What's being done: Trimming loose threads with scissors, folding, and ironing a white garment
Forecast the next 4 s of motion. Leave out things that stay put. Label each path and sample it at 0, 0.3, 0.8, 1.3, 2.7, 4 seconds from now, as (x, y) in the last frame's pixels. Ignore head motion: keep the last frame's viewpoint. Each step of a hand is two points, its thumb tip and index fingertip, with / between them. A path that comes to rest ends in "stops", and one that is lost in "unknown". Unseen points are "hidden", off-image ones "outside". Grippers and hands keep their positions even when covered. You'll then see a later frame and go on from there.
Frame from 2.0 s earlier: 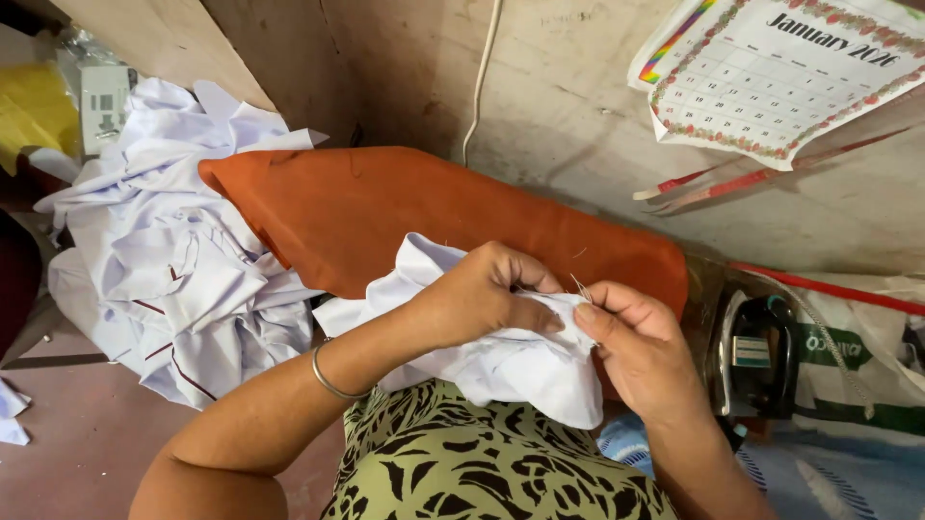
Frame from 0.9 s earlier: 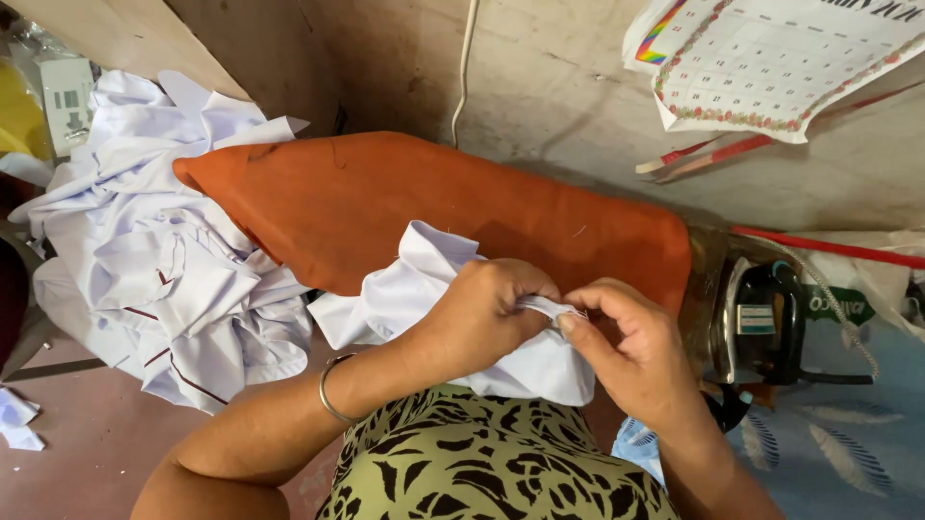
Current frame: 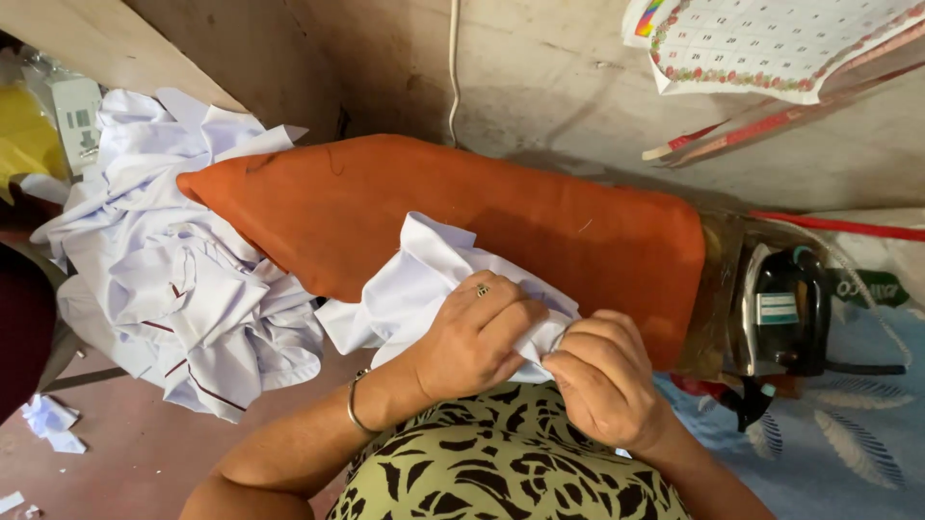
white garment: (434, 289) (437, 285) (436, 284) (444, 278) (450, 277) outside
left hand: (530, 334)/(542, 309) (527, 328)/(542, 313) (533, 327)/(546, 311) (511, 337)/(520, 337) (512, 346)/(493, 346) outside
right hand: (555, 358)/(551, 358) (578, 350)/(578, 338) (561, 347)/(559, 342) (546, 356)/(546, 362) (546, 342)/(548, 337) outside

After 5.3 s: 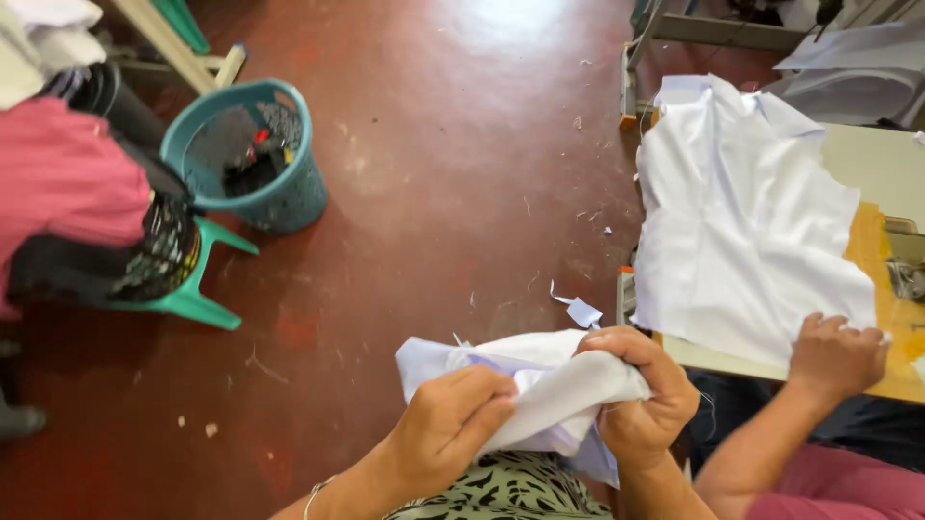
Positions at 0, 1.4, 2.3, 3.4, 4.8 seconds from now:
white garment: (535, 390) outside outside outside outside
left hand: (506, 401)/(512, 405) outside outside outside outside
right hand: (612, 389)/(595, 347) outside outside outside outside

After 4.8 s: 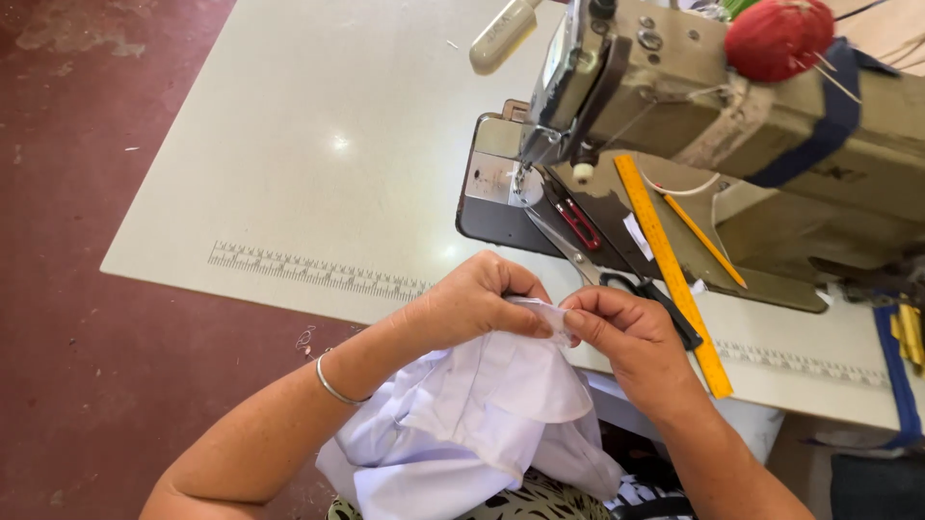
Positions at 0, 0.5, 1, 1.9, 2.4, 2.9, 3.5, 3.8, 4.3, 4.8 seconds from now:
white garment: (470, 419) (486, 350) (483, 345) (488, 350) (487, 353) (521, 349) (512, 360) (503, 370) stops
left hand: (547, 333)/(551, 319) (534, 281)/(533, 273) (541, 278)/(540, 278) (535, 260)/(538, 268) (527, 270)/(526, 282) (535, 261)/(538, 263) (530, 298)/(526, 302) (527, 297)/(524, 301) (540, 285)/(511, 300) (524, 283)/(506, 306)
right hand: (566, 311)/(564, 324) (548, 258)/(543, 268) (556, 261)/(546, 275) (540, 276)/(544, 283) (548, 277)/(547, 280) (550, 276)/(545, 287) (544, 278)/(539, 290) (544, 289)/(535, 294) (538, 307)/(535, 317) (537, 300)/(533, 313)

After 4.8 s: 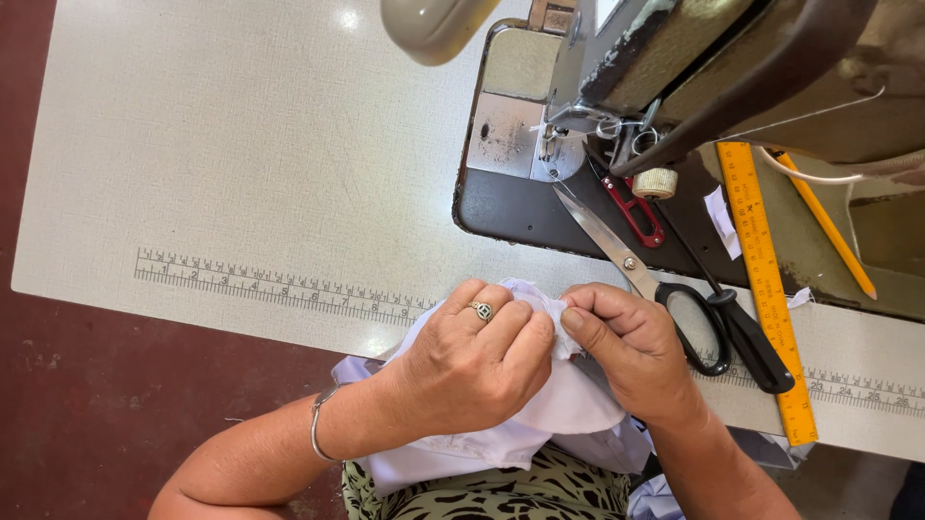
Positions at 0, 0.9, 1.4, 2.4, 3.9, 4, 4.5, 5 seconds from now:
white garment: (506, 430) (511, 419) (502, 429) (493, 410) (487, 411) (488, 411) (481, 414) (472, 420)
left hand: (546, 327)/(519, 355) (529, 324)/(527, 334) (542, 346)/(533, 345) (552, 329)/(507, 329) (545, 341)/(537, 348) (545, 347)/(540, 349) (544, 337)/(551, 341) (530, 330)/(529, 333)
right hand: (565, 315)/(559, 327) (561, 321)/(561, 330) (563, 318)/(560, 331) (571, 317)/(560, 320) (557, 342)/(565, 301) (556, 344)/(562, 309) (556, 345)/(565, 305) (535, 350)/(532, 354)

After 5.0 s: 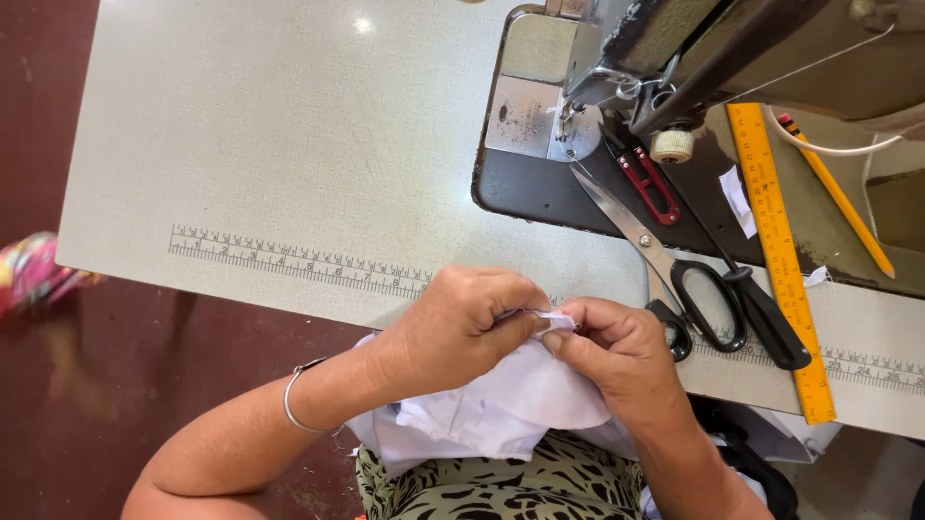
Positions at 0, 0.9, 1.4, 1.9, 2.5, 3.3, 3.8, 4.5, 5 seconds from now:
white garment: (484, 404) outside (315, 493) outside outside outside outside outside hidden
left hand: (542, 315)/(541, 319) (362, 506)/outside (307, 447)/(307, 455) outside outside unknown
right hand: (547, 337)/(543, 341) (410, 496)/(398, 475) (327, 433)/(336, 441) (45, 445)/(60, 448) outside outside outside outside unknown

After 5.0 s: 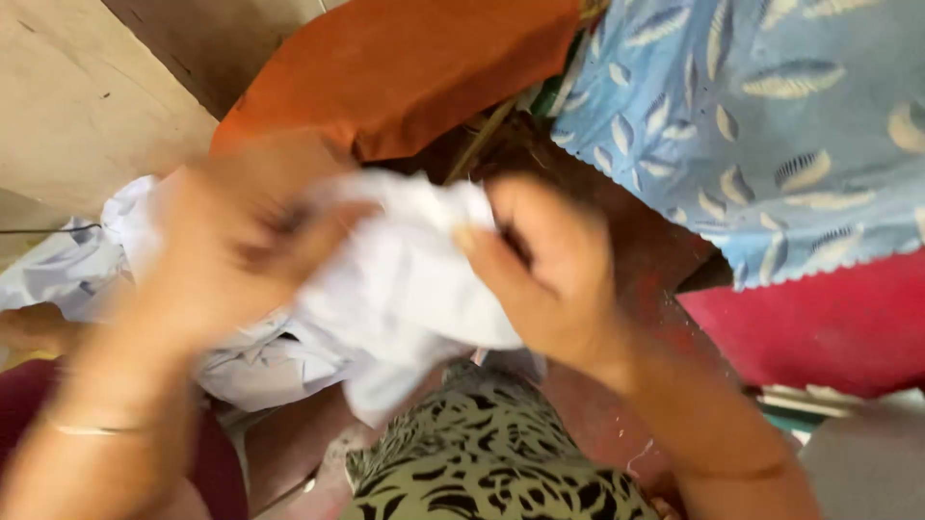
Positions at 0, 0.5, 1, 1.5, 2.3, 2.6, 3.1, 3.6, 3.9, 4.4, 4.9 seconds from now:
white garment: (397, 282) outside (377, 63) (378, 67) (384, 55) stops
left hand: (362, 202)/(373, 180) outside (498, 14)/(491, 20) (479, 42)/(482, 40) (473, 55)/(480, 41) (471, 52)/(479, 44) (472, 49)/(477, 45) (474, 55)/(481, 48) stops
right hand: (471, 230)/(476, 231) outside (496, 84)/(502, 88) (497, 80)/(501, 84) (494, 27)/(493, 35) (495, 29)/(491, 38) (487, 30)/(491, 36) (482, 19)/(488, 28) (484, 23)/(487, 33) (492, 42)/(490, 48) (505, 41)/(496, 44)

